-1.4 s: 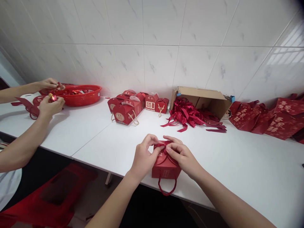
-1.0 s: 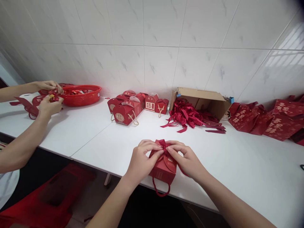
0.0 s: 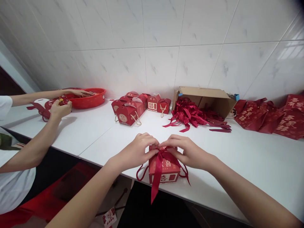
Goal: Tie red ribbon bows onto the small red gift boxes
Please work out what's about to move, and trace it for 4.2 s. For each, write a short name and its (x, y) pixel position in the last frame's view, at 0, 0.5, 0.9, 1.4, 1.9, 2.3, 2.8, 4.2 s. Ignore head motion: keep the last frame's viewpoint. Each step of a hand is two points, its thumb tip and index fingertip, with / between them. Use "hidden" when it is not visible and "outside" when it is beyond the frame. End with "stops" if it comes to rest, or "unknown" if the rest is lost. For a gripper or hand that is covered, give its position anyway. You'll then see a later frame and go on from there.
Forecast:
left hand: (158, 150)/(159, 152) (159, 145)/(158, 148) (160, 151)/(156, 154) (166, 147)/(154, 150) (168, 149)/(163, 150) (166, 147)/(156, 153) (168, 148)/(155, 153) (163, 148)/(156, 152)
right hand: (172, 150)/(160, 150) (171, 157)/(156, 160) (173, 156)/(158, 161) (170, 148)/(171, 148) (171, 147)/(176, 142) (171, 148)/(173, 142) (172, 147)/(171, 149) (168, 156)/(168, 157)

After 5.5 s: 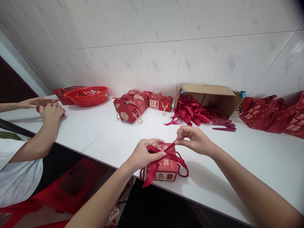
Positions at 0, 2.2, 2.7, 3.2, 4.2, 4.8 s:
red gift box with red cord handles: (164, 164) (283, 135) stops
red satin ribbon: (161, 154) (286, 124) stops
red gift box with gold cord handles: (128, 113) (128, 113) (131, 111) (153, 136) (168, 157) (170, 157)
red satin ribbon: hidden hidden hidden (247, 148) (209, 164) (210, 165)
left hand: (166, 154)/(161, 155) (140, 142)/(136, 137) (134, 115)/(118, 109) (147, 142)/(139, 127) (154, 168)/(151, 138) (169, 147)/(173, 142)

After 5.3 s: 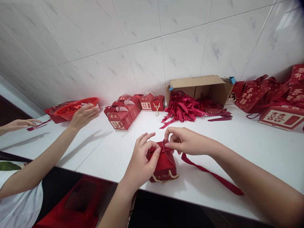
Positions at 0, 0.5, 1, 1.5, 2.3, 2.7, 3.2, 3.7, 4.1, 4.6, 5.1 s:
red gift box with gold cord handles: (162, 163) (154, 167) (162, 162) (162, 166) (165, 166) (165, 164) stops
red satin ribbon: (197, 165) (178, 165) (168, 153) (187, 165) (190, 171) (162, 148) (162, 150) (161, 150) (161, 150) (160, 151) (163, 154)
left hand: (158, 149)/(160, 152) (141, 145)/(138, 133) (153, 148)/(147, 138) (140, 149)/(146, 139) (142, 150)/(147, 153) (126, 159)/(124, 163) (147, 147)/(145, 161) (145, 148)/(134, 159) (144, 149)/(130, 158) (141, 151)/(126, 160) (144, 155)/(131, 163)
right hand: (166, 145)/(168, 144) (156, 135)/(160, 138) (159, 130)/(165, 144) (150, 146)/(155, 156) (150, 152)/(158, 157) (170, 128)/(169, 129) (175, 153)/(179, 152) (184, 148)/(181, 148) (182, 145)/(185, 143) (181, 153)/(183, 153) (177, 151)/(192, 155)

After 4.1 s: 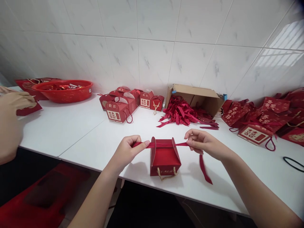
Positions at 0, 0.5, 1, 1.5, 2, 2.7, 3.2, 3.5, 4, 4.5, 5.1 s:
left hand: (150, 141)/(134, 148) (147, 142)/(130, 149) (147, 147)/(132, 153) (138, 149)/(135, 151) (142, 158)/(141, 147) (126, 139)/(128, 136) (121, 145)/(123, 142) (120, 138)/(119, 139) (135, 114)/(133, 112) (136, 111)/(134, 109) (135, 107)/(133, 105)
right hand: (186, 142)/(187, 141) (185, 148)/(185, 149) (180, 147)/(191, 152) (184, 141)/(185, 143) (181, 155)/(177, 146) (197, 139)/(198, 143) (201, 140)/(201, 140) (210, 132)/(209, 131) (219, 104)/(214, 105) (215, 97)/(209, 98) (212, 97)/(208, 97)

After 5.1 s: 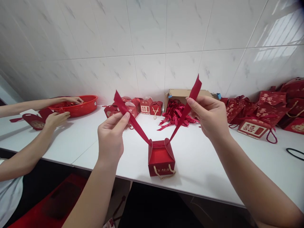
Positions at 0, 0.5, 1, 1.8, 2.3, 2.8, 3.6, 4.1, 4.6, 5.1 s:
red satin ribbon: (160, 144) (158, 144) (159, 144) (161, 111) (158, 125) (160, 120) (162, 149) (159, 147) (161, 149) (162, 149)
left hand: (130, 114)/(129, 112) (144, 107)/(144, 104) (145, 107)/(145, 102) (161, 113)/(156, 110) (157, 120)/(153, 115) (152, 119)/(154, 114) (134, 147)/(135, 146) (154, 149)/(154, 145) (156, 149)/(148, 152) (155, 151)/(144, 154)
right hand: (189, 100)/(187, 100) (176, 98)/(173, 100) (175, 100)/(172, 102) (165, 108)/(161, 108) (168, 121)/(158, 128) (173, 122)/(166, 124) (189, 135)/(189, 129) (165, 158)/(157, 143) (169, 147)/(174, 151) (173, 148)/(186, 150)

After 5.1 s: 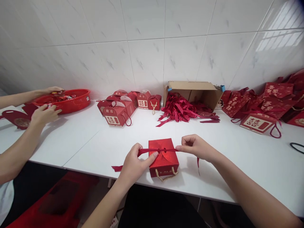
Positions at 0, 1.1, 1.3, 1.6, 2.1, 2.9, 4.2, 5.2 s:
red gift box with gold cord handles: (163, 158) (164, 163) (165, 163) (163, 161) (162, 161) (159, 166) (156, 166) (153, 176)
red satin ribbon: (162, 150) (166, 141) (166, 142) (163, 145) (159, 147) (158, 146) (155, 146) (158, 163)
left hand: (155, 152)/(142, 156) (160, 143)/(160, 139) (161, 143)/(159, 137) (147, 147)/(143, 144) (147, 150)/(142, 159) (155, 152)/(154, 151) (152, 149)/(152, 151) (152, 158)/(155, 163)
right hand: (175, 149)/(189, 150) (179, 142)/(176, 145) (167, 145)/(162, 143) (164, 144)/(164, 149) (164, 145)/(163, 150) (158, 149)/(161, 155) (158, 148)/(155, 153) (168, 163)/(163, 150)

